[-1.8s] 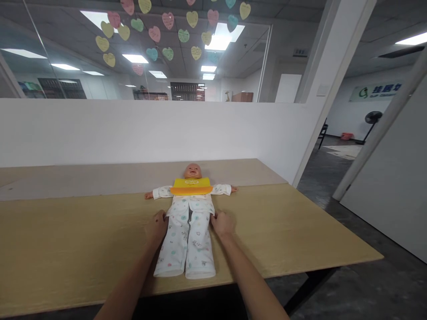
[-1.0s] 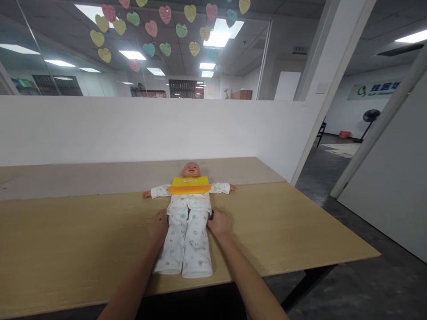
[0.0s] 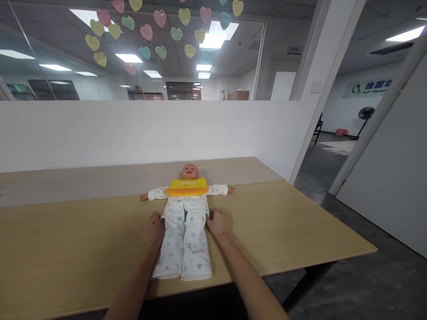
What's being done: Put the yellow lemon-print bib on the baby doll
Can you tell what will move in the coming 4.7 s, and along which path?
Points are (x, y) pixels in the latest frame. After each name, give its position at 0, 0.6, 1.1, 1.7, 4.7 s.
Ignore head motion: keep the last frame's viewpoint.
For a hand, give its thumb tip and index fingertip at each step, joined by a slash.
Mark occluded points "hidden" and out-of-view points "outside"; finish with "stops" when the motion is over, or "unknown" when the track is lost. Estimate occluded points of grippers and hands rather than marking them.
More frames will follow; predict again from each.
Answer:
left hand: (161, 217)/(162, 221) (156, 230)/(155, 232) unknown

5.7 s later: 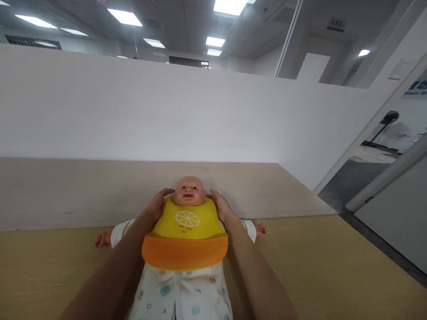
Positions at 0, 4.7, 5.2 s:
yellow lemon-print bib: (186, 232) outside outside
left hand: (176, 193)/(179, 198) outside outside
right hand: (210, 193)/(200, 197) (216, 296)/(216, 308) (214, 293)/(214, 305)

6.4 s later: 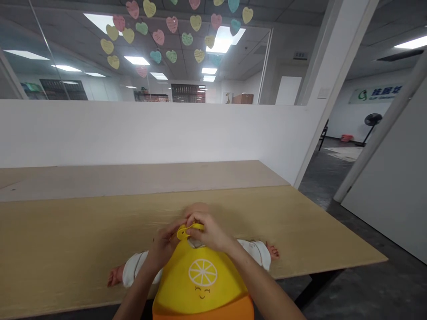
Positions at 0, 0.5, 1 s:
yellow lemon-print bib: (202, 279) (234, 262) (269, 196)
left hand: (185, 232)/(187, 223) (156, 250)/(157, 245) (162, 271)/(163, 275)
right hand: (188, 230)/(189, 229) (238, 197)/(241, 197) (256, 158)/(263, 159)

